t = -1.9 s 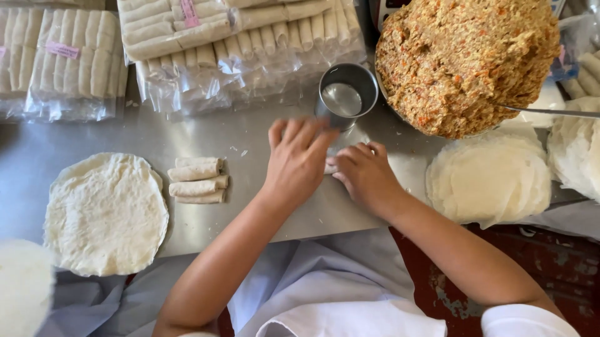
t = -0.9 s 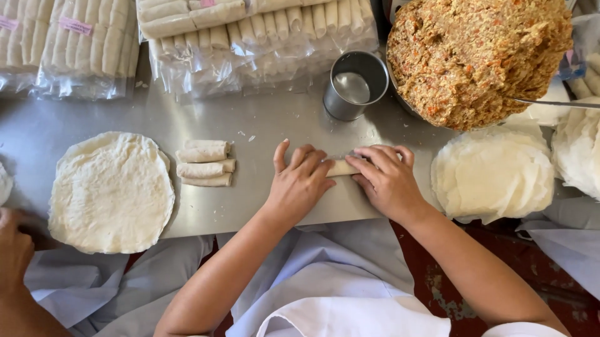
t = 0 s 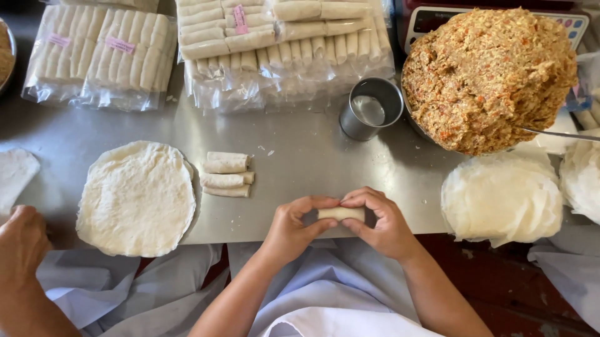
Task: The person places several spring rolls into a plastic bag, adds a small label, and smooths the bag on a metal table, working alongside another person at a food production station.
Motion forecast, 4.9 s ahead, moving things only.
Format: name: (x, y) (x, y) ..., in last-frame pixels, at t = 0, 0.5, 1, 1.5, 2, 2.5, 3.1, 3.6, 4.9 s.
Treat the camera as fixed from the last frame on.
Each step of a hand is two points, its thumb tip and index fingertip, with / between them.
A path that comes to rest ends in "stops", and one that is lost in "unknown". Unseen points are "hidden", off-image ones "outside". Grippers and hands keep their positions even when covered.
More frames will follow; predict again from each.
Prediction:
clear plastic bag: hidden hidden hidden (532, 216) (351, 242) (325, 210) (325, 192) (330, 191) (318, 183)
freshly wrapped spring roll: (341, 214) (254, 138) (247, 138) stops
left hand: (338, 225)/(336, 204) (240, 127)/(245, 124) (245, 166)/(247, 151) (359, 236)/(367, 196) (304, 240)/(306, 197) (298, 198)/(300, 159) (308, 178)/(301, 144) (308, 190)/(302, 164) (311, 197)/(309, 173)
right hand: (340, 224)/(344, 208) (474, 223)/(467, 209) (534, 130)/(537, 132) (565, 214)/(539, 206) (399, 232)/(404, 238) (371, 216)/(369, 214) (359, 191)/(367, 168) (376, 205)/(387, 177) (505, 153)/(503, 146)

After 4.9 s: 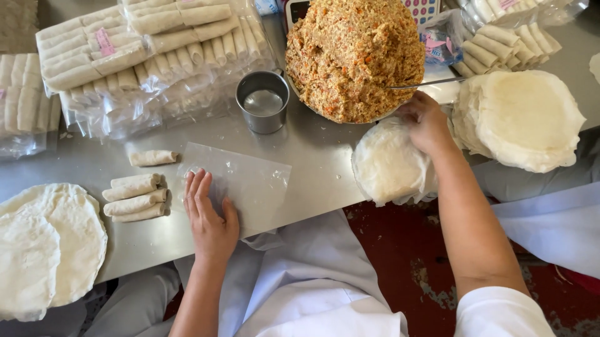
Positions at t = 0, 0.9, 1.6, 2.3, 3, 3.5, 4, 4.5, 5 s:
freshly wrapped spring roll: (154, 158) (154, 158) (154, 158) (153, 153) (127, 242) (137, 238) (134, 239) (137, 239) (130, 258)
bunch of spring rolls: (135, 200) (135, 200) (135, 200) (135, 200) (135, 200) (135, 200) (135, 200) (135, 200) (143, 250)
single spring roll: hidden hidden hidden hidden (110, 207) (144, 207) (147, 221) (133, 227) (130, 245)
left hand: (223, 200)/(208, 176) (216, 204)/(206, 183) (226, 214)/(216, 191) (166, 249)/(153, 226) (112, 240)/(115, 220) (146, 238)/(129, 214) (145, 238)/(126, 211) (142, 240)/(133, 215) (106, 241)/(112, 225)
right hand: (404, 116)/(400, 110) (424, 113)/(416, 102) (386, 153)/(386, 145) (171, 153)/(153, 141) (131, 207)/(112, 201) (154, 221)/(161, 189) (155, 236)/(147, 206) (145, 256)/(129, 219) (151, 186)/(144, 183)

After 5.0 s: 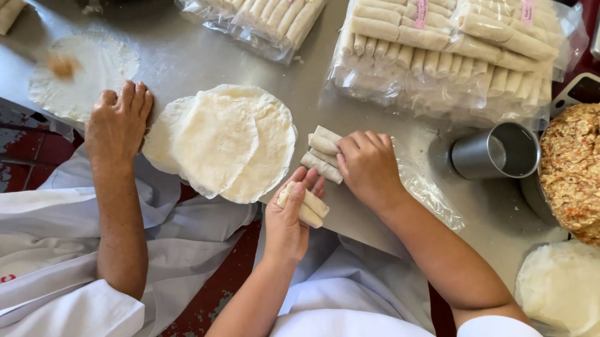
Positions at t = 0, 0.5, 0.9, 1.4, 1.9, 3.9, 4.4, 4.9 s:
clear plastic bag: (419, 197) (419, 197) (419, 197) (419, 197) (419, 197) (419, 197) (436, 198) (418, 194)
freshly wrapped spring roll: (300, 208) (310, 199) (311, 198) (318, 204) (312, 200) hidden hidden hidden
bunch of spring rolls: (304, 204) (315, 192) (320, 184) (330, 193) (324, 192) (588, 237) (480, 273) (474, 264)
single spring roll: (310, 198) (320, 189) (324, 190) (331, 197) (324, 194) hidden hidden hidden
left hand: (301, 185)/(302, 169) (319, 174)/(317, 159) (330, 182)/(323, 160) (343, 191)/(332, 165) (337, 185)/(329, 163) outside/(575, 208) (435, 232)/(430, 232) (420, 241)/(438, 232)
right hand: (341, 155)/(340, 149) (343, 145)/(337, 134) (342, 187)/(337, 167) (355, 201)/(347, 180) (358, 187)/(364, 170) (583, 273)/outside (482, 298)/(505, 256) (452, 281)/(492, 257)

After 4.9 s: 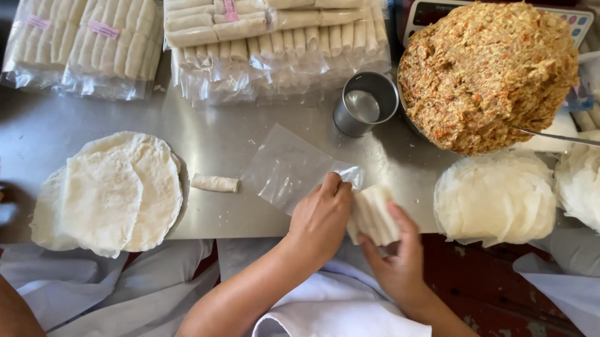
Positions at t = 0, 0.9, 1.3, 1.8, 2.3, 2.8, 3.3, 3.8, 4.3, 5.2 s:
clear plastic bag: (298, 173) (296, 163) (289, 131) (295, 144) (301, 191) (299, 182) (286, 181) (286, 181) (289, 180) (296, 167)
bunch of spring rolls: (373, 215) (326, 187) (305, 135) (295, 117) (287, 180) (288, 171) (280, 165) (280, 165) (280, 165) (287, 156)
single spring roll: (215, 183) (215, 183) (215, 183) (215, 183) (225, 182) (224, 163) (304, 194) (389, 97) (443, 146) (325, 171)
left hand: (331, 212)/(342, 197) (359, 218)/(371, 190) (339, 213)/(353, 202) (350, 227)/(359, 231) (215, 194)/(223, 171) (217, 175)/(218, 158) (285, 195)/(300, 180) (263, 178)/(269, 161) (342, 221)/(354, 207) (283, 193)/(289, 161)
right hand: (363, 239)/(389, 203) (351, 192)/(359, 155) (309, 163)/(334, 111) (298, 140)/(336, 86) (306, 213)/(303, 157) (312, 201)/(315, 152) (349, 219)/(348, 187) (388, 102)/(390, 92) (441, 171)/(452, 150) (342, 199)/(360, 177)

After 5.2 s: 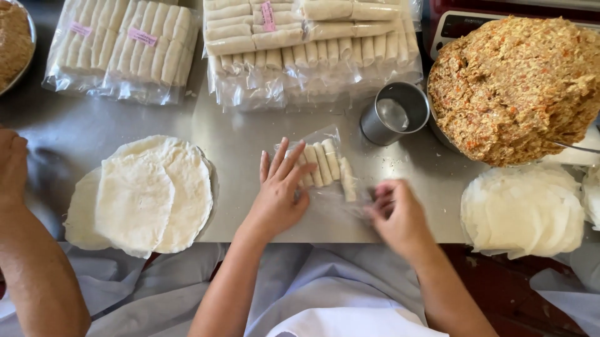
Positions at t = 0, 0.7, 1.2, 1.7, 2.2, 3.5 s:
clear plastic bag: (326, 176) (317, 183) (302, 225) (292, 179) (238, 87) hidden
bunch of spring rolls: (316, 165) (312, 162) (305, 234) (268, 165) (241, 122) hidden
single spring roll: (348, 179) (339, 158) (341, 227) (293, 143) (268, 116) hidden
left hand: (311, 201)/(319, 169) (325, 186)/(314, 152) (248, 203)/(274, 187) (305, 264)/(314, 224) (180, 66)/(193, 72) (455, 271)/(456, 243)
right hand: (367, 208)/(386, 186) (350, 224)/(350, 218) (342, 165)/(334, 160) (344, 194)/(347, 171) (394, 197)/(405, 162) (478, 259)/(474, 224)

